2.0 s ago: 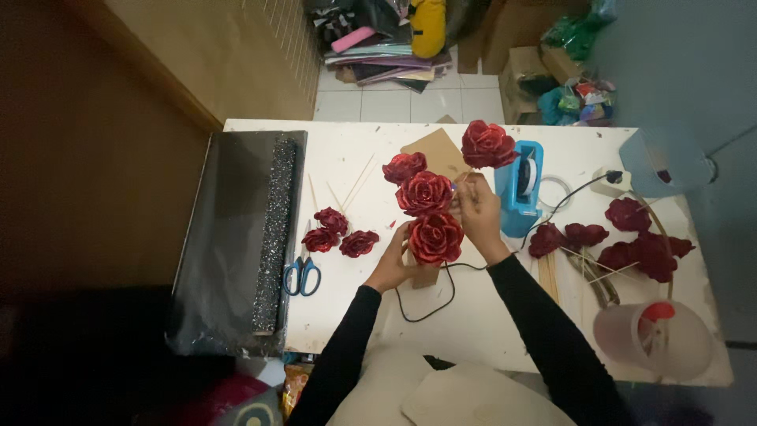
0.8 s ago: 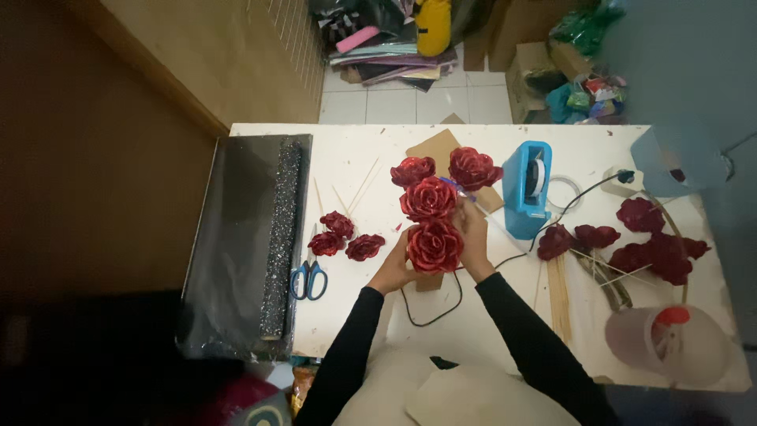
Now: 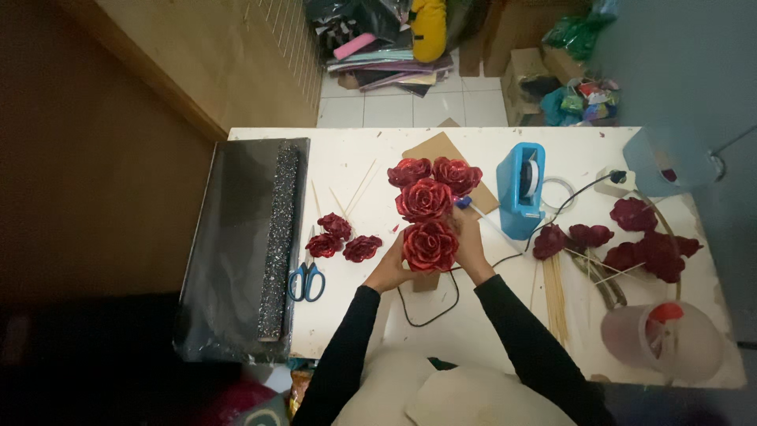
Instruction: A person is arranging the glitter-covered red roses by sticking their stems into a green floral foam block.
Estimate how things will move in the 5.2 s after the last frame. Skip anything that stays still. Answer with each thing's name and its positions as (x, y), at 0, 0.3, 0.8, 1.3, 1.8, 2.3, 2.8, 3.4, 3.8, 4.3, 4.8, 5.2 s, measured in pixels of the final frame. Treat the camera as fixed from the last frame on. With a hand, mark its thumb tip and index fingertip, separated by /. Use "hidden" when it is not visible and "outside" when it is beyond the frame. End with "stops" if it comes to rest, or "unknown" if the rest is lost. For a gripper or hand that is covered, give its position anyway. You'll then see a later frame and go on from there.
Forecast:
green foam block in cardboard holder: (426, 279) (426, 277) (427, 275) (426, 263) (426, 250) (428, 251) (430, 252) (431, 257) (431, 258) (431, 266) (430, 269) (426, 264)
red glitter rose on a stick: (457, 176) (459, 176) (456, 172) (454, 164) (466, 158) (468, 160) (470, 160) (471, 162) (467, 162) (464, 167) stops
red glitter rose on a stick: (335, 226) (335, 226) (335, 226) (335, 226) (335, 226) (345, 232) (333, 170) (357, 183) (366, 186) (375, 201) (386, 223) (382, 220)
left hand: (435, 281)/(422, 230) (432, 279)/(421, 227) (432, 277)/(422, 228) (434, 270)/(417, 218) (372, 227)/(379, 209) (351, 207)/(356, 206) (344, 202)/(343, 203) (390, 210)/(392, 206) (400, 214)/(401, 211) (406, 223)/(411, 224) (412, 239)/(408, 227) (408, 241)/(404, 227)
right hand: (431, 225)/(430, 214) (429, 224)/(429, 214) (435, 226)/(436, 220) (442, 249)/(440, 215) (431, 274)/(437, 222) (434, 272)/(439, 225) (429, 272)/(441, 218) (435, 277)/(440, 224) (434, 276)/(438, 223) (435, 274)/(433, 233) (432, 275)/(432, 237) (428, 267)/(431, 232)

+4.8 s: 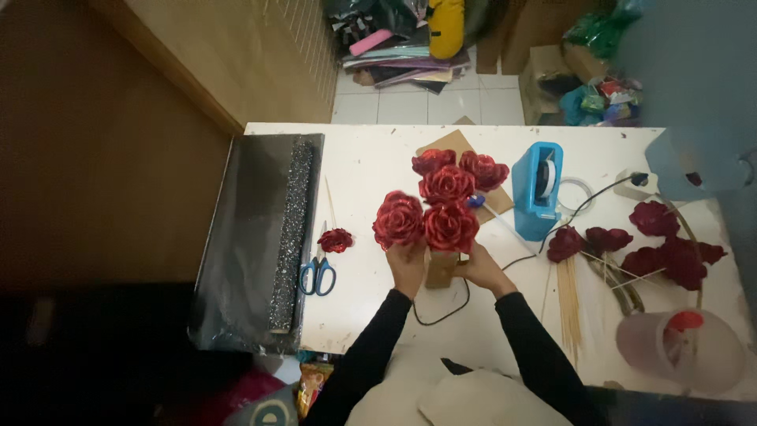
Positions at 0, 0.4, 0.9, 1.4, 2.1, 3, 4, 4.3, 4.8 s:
green foam block in cardboard holder: (441, 267) (437, 262) (438, 246) (437, 226) (433, 224) (394, 217) (393, 225) (431, 238) (429, 239)
red glitter rose on a stick: (484, 170) (484, 166) (483, 153) (499, 165) (481, 176) (412, 132) (403, 132) (458, 148) (462, 149)
red glitter rose on a stick: (399, 220) (394, 217) (397, 191) (396, 158) (382, 162) (311, 160) hidden hidden hidden
red glitter rose on a stick: (379, 238) (379, 238) (379, 238) (379, 238) (379, 238) hidden (500, 178) (500, 175) (465, 159)
left hand: (424, 237)/(420, 225) (420, 238)/(416, 225) (419, 225)/(425, 220) (451, 242)/(414, 213) (433, 240)/(412, 211) (393, 229)/(368, 208) (393, 229)/(368, 209) (423, 241)/(412, 218) (419, 241)/(413, 219)
right hand: (443, 274)/(444, 235) (439, 265)/(443, 230) (437, 261)/(447, 212) (435, 245)/(456, 213) (438, 252)/(445, 219) (437, 234)/(431, 227) (460, 219)/(458, 223) (442, 210)/(445, 222) (432, 212)/(437, 219)

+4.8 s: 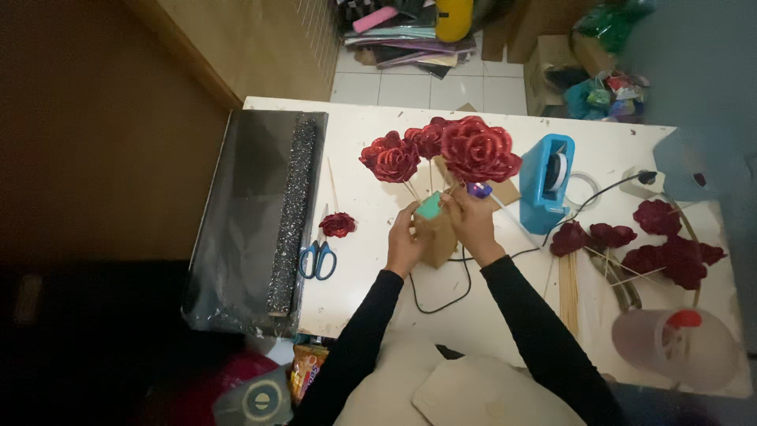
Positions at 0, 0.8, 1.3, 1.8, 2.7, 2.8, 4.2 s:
green foam block in cardboard holder: (435, 230) (434, 229) (434, 232) (432, 233) (407, 212) (406, 211) (421, 220)
red glitter rose on a stick: (476, 138) (484, 140) (483, 143) (479, 140) (474, 158) (474, 151) hidden
red glitter rose on a stick: (479, 149) (449, 146) (444, 160) (445, 164) (451, 205) (448, 193) (442, 129)
left hand: (426, 231)/(420, 208) (429, 232)/(421, 207) (431, 235)/(422, 209) (431, 237)/(420, 209) (420, 209)/(404, 189) (419, 209)/(402, 189) (432, 221)/(404, 206)
right hand: (442, 202)/(447, 209) (437, 206)/(444, 206) (435, 207)/(445, 218) (436, 211)/(445, 220) (504, 169)/(466, 166) (506, 170)/(466, 166) (411, 256)/(422, 226)

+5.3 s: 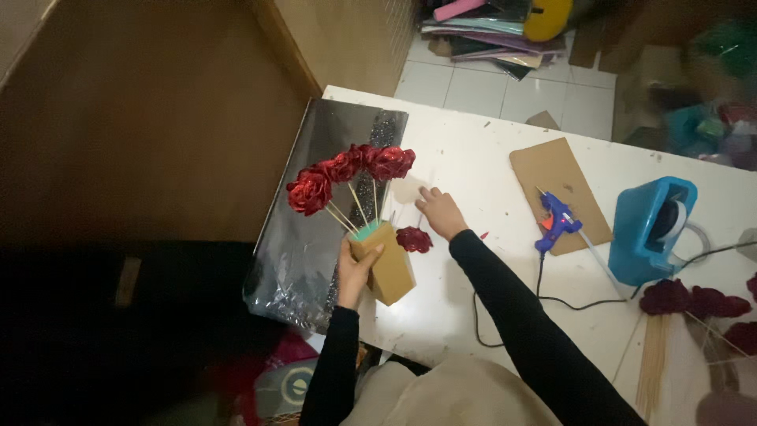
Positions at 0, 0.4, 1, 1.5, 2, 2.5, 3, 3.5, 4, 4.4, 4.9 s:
green foam block in cardboard holder: (382, 260) (439, 247) (531, 280) (525, 277) (524, 279) (527, 277) (527, 282) (512, 273) (495, 242) hidden hidden
red glitter rose on a stick: hidden hidden hidden hidden hidden hidden hidden hidden (594, 183) (568, 199) (558, 218)
red glitter rose on a stick: hidden hidden hidden hidden hidden hidden hidden hidden (504, 138) (476, 168) (463, 185)
red glitter rose on a stick: (393, 162) (484, 160) (553, 187) (615, 211) (600, 199) (608, 198) (605, 200) (592, 199) (590, 222) (567, 246) (549, 261)
red glitter rose on a stick: (414, 239) (545, 223) (667, 228) (612, 195) (574, 190) (566, 200) (562, 207) (543, 201) (546, 231) (518, 271) (503, 292)
left hand: (388, 251)/(362, 236) (451, 242)/(419, 214) (540, 276)/(524, 241) (535, 276)/(522, 239) (528, 271)/(517, 242) (533, 271)/(526, 239) (533, 273)/(524, 241) (517, 269)/(504, 234) (480, 236)/(472, 197) (427, 194)/(465, 190) (413, 199)/(452, 194)
right hand: (429, 211)/(416, 209) (543, 237)/(541, 232) (582, 243)/(577, 242) (562, 232)/(558, 229) (538, 226)/(535, 240) (532, 235)/(536, 245) (529, 238)/(532, 250) (664, 217)/(599, 210) (648, 197)/(579, 193) (631, 207)/(563, 194) (625, 224)/(552, 207)

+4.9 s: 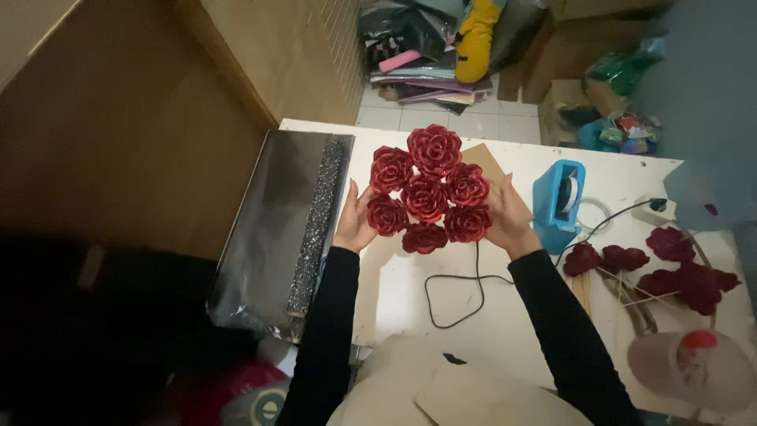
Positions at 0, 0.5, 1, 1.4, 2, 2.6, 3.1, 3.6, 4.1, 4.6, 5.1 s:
green foam block in cardboard holder: hidden hidden hidden (417, 246) (418, 228) (432, 252) stops
red glitter rose on a stick: (467, 221) (460, 227) (462, 217) (456, 203) hidden hidden (468, 142) (467, 138) (447, 157) (444, 163) (461, 146)
red glitter rose on a stick: (425, 238) (418, 241) (414, 232) (407, 205) (412, 160) (401, 178) stops
left hand: (353, 185)/(386, 180) (343, 193)/(375, 185) (343, 184)/(377, 176) (338, 185)/(383, 180) (437, 232)/(401, 202) (440, 251)/(423, 219) (447, 253)/(427, 223) stops
right hand: (513, 179)/(462, 177) (505, 186)/(458, 180) (503, 185)/(456, 177) (496, 185)/(453, 185) (448, 179)/(451, 170) (438, 213)/(440, 215) (451, 192)/(452, 195) (450, 191)/(451, 194) (441, 208)/(442, 213) (440, 211)/(440, 214) (448, 195)/(449, 195)

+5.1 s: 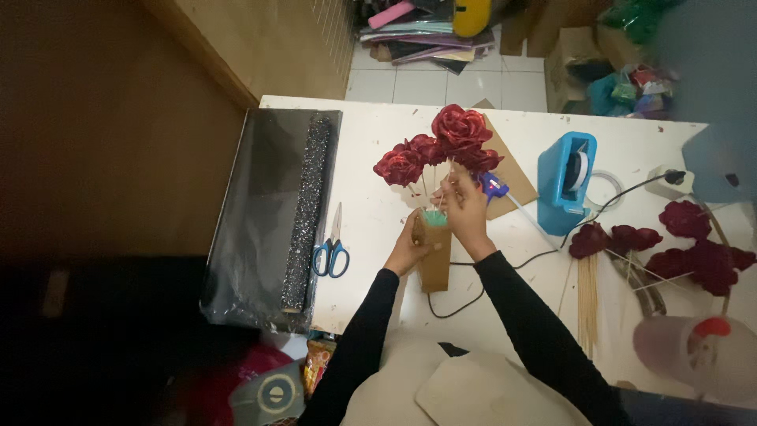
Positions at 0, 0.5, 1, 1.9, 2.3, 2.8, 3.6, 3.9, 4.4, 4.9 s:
green foam block in cardboard holder: (434, 250) (434, 249) (436, 249) (435, 249) (435, 250) (437, 251) (435, 251) (424, 219) hidden hidden
red glitter rose on a stick: hidden hidden hidden hidden hidden hidden hidden (469, 133) (474, 154) (460, 160)
red glitter rose on a stick: hidden hidden hidden hidden hidden hidden hidden (387, 121) (379, 157) (367, 154)
red glitter rose on a stick: (461, 128) (457, 135) (454, 139) (454, 137) (455, 157) (458, 163) (449, 163) (446, 164) (461, 204) (447, 212)
red glitter rose on a stick: (399, 166) (398, 166) (402, 164) (398, 165) (402, 164) (408, 163) (400, 166) (395, 174) (424, 234) (406, 233)
left hand: (445, 248)/(424, 212) (447, 248)/(426, 210) (445, 249)/(425, 211) (447, 248)/(423, 211) (446, 247)/(425, 211) (447, 251)/(428, 212) (446, 250)/(424, 212) (437, 220)/(417, 190) (396, 190)/(390, 175) (344, 204)/(374, 190)
right hand: (448, 185)/(448, 185) (444, 191)/(446, 194) (446, 194)/(445, 197) (443, 192)/(443, 198) (441, 209)/(442, 214) (440, 217)/(442, 219) (439, 215)/(440, 214) (495, 182)/(489, 175) (500, 158)/(460, 162) (488, 166)/(449, 170)

